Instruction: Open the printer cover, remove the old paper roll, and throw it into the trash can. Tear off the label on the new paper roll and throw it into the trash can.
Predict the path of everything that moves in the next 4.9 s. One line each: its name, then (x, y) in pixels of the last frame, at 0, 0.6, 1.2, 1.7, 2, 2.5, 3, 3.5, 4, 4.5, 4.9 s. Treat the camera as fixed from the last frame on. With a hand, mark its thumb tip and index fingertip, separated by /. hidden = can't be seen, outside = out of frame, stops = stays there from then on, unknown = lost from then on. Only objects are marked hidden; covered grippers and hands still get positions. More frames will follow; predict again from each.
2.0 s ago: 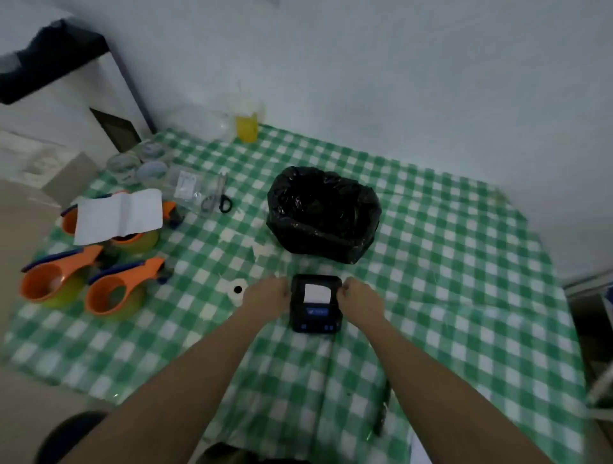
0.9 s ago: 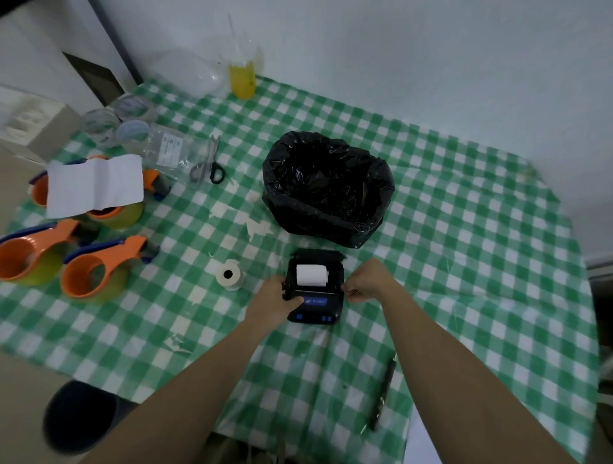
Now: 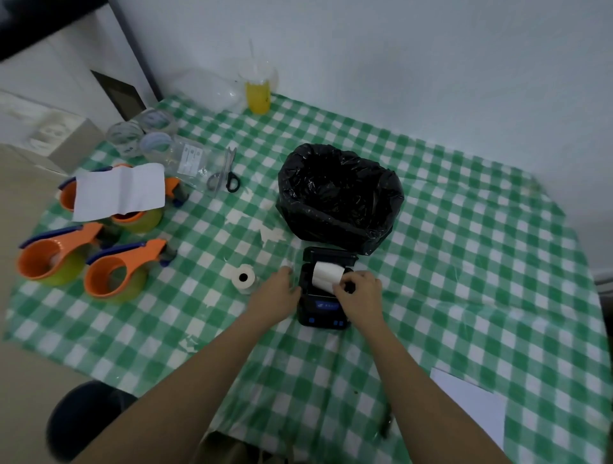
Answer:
nearly used-up paper roll: (328, 276) (346, 167) (321, 190) stops
full white paper roll: (244, 279) (246, 279) (248, 278) (289, 270) (303, 262) (306, 251) (307, 251) (310, 258) (311, 262) (308, 265) (298, 262)
small red-bordered label: hidden hidden hidden (296, 263) (310, 254) (309, 246) (309, 247) (312, 255) (312, 258) (311, 259) (333, 245)
left hand: (299, 285)/(290, 271) (284, 226)/(288, 221) (254, 294)/(247, 263) (284, 282)/(285, 256) (290, 250)/(297, 238) (294, 228)/(301, 247) (301, 231)/(304, 242) (309, 237)/(305, 248) (306, 235)/(303, 252) (304, 237)/(298, 259) (293, 238)/(295, 256)
right hand: (336, 285)/(339, 287) (356, 175)/(354, 175) (311, 255)/(299, 244) (302, 258)/(295, 250) (312, 251)/(306, 245) (311, 246)/(309, 233) (315, 239)/(311, 234) (320, 246)/(313, 247) (323, 249)/(320, 247) (327, 255)/(323, 256) (348, 239)/(341, 239)

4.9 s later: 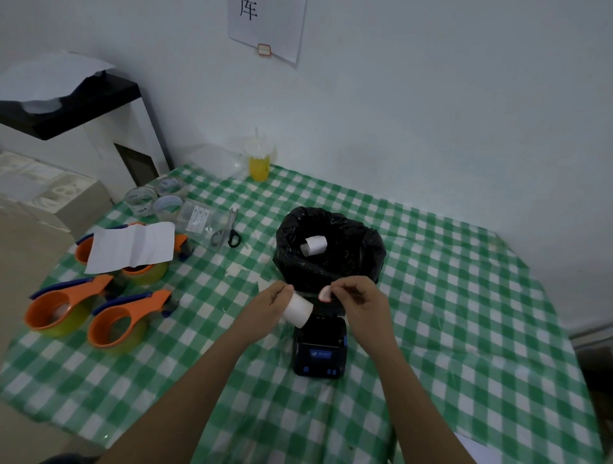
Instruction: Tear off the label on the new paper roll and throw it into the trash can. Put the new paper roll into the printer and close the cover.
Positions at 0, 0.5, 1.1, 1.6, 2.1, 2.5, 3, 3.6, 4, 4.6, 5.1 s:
full white paper roll: (296, 309) (297, 295) (311, 301) (314, 312) (310, 312) (315, 309) (318, 316) (321, 327) (318, 330) (319, 334) hidden
small red-bordered label: (326, 294) (332, 247) (314, 260) stops
left hand: (291, 287)/(293, 304) (292, 273)/(288, 289) (302, 281)/(306, 294) (311, 304)/(311, 301) (311, 295)/(313, 297) (319, 306)/(316, 291) (321, 317)/(321, 301) (296, 302)/(298, 302) (300, 305)/(305, 291) (306, 318)/(310, 311) (301, 337)/(308, 327)
right hand: (339, 287)/(333, 287) (341, 243)/(341, 247) (312, 309)/(314, 290) (315, 320)/(321, 307) (308, 329)/(319, 291) (306, 324)/(327, 289) (326, 324)/(329, 324) (330, 337)/(331, 339) (322, 341)/(325, 342) (329, 355)/(324, 347) (329, 342)/(329, 344)

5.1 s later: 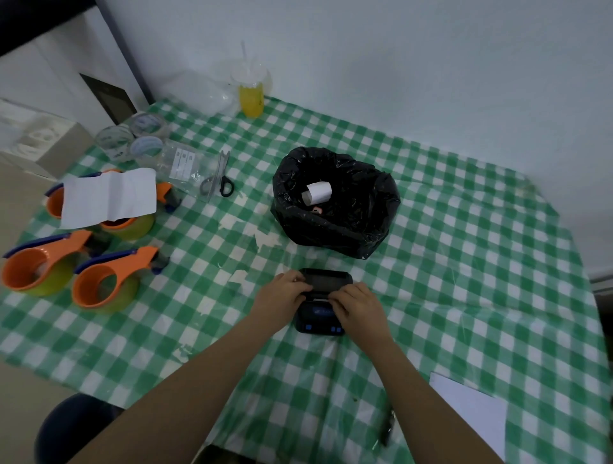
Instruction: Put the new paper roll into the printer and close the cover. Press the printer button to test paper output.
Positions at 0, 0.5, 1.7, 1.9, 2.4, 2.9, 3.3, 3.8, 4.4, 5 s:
left hand: (302, 294)/(310, 283) (309, 295)/(302, 284) (305, 311)/(301, 288) (309, 321)/(301, 285) (306, 326)/(297, 286) stops
right hand: (333, 300)/(333, 301) (338, 295)/(351, 285) (352, 306)/(347, 296) (347, 317)/(347, 297) (348, 321)/(352, 298) stops

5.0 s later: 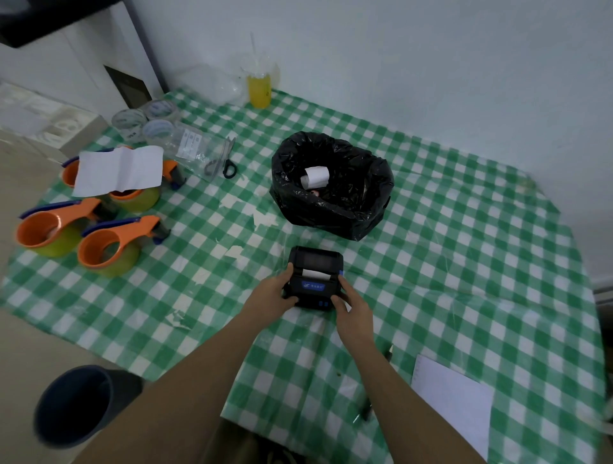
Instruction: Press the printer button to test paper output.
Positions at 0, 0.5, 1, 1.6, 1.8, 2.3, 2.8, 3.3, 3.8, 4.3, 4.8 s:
left hand: (295, 297)/(287, 258) (295, 296)/(287, 258) (295, 298)/(287, 258) (287, 293)/(292, 266) (286, 294)/(290, 279) (286, 295)/(292, 280) (288, 296)/(292, 281) (287, 295)/(290, 283) (286, 291)/(286, 280) (285, 291)/(285, 276) (284, 289)/(281, 275)
right hand: (336, 296)/(342, 275) (336, 296)/(342, 275) (336, 295)/(342, 274) (328, 304)/(345, 277) stops

